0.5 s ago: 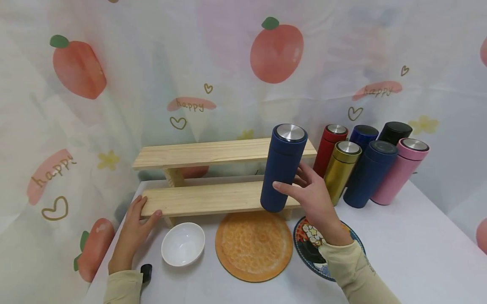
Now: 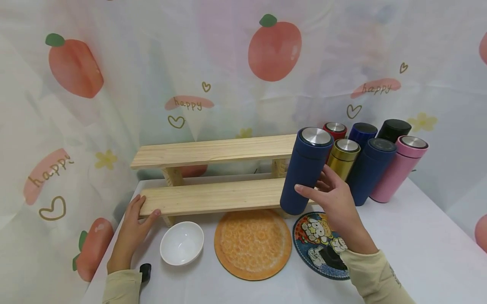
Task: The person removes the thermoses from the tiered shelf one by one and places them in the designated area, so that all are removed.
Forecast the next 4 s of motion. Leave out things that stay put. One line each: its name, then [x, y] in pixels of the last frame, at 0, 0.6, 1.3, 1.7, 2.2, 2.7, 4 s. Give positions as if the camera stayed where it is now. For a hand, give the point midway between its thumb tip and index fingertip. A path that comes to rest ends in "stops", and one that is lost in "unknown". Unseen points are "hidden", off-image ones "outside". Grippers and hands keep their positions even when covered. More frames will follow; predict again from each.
navy thermos with silver lid: [305, 171] [329, 177] [361, 179] [369, 184] [379, 189] [385, 191] [387, 194]
right hand: [313, 171] [337, 175] [363, 177] [374, 181] [387, 184] [390, 187] unknown

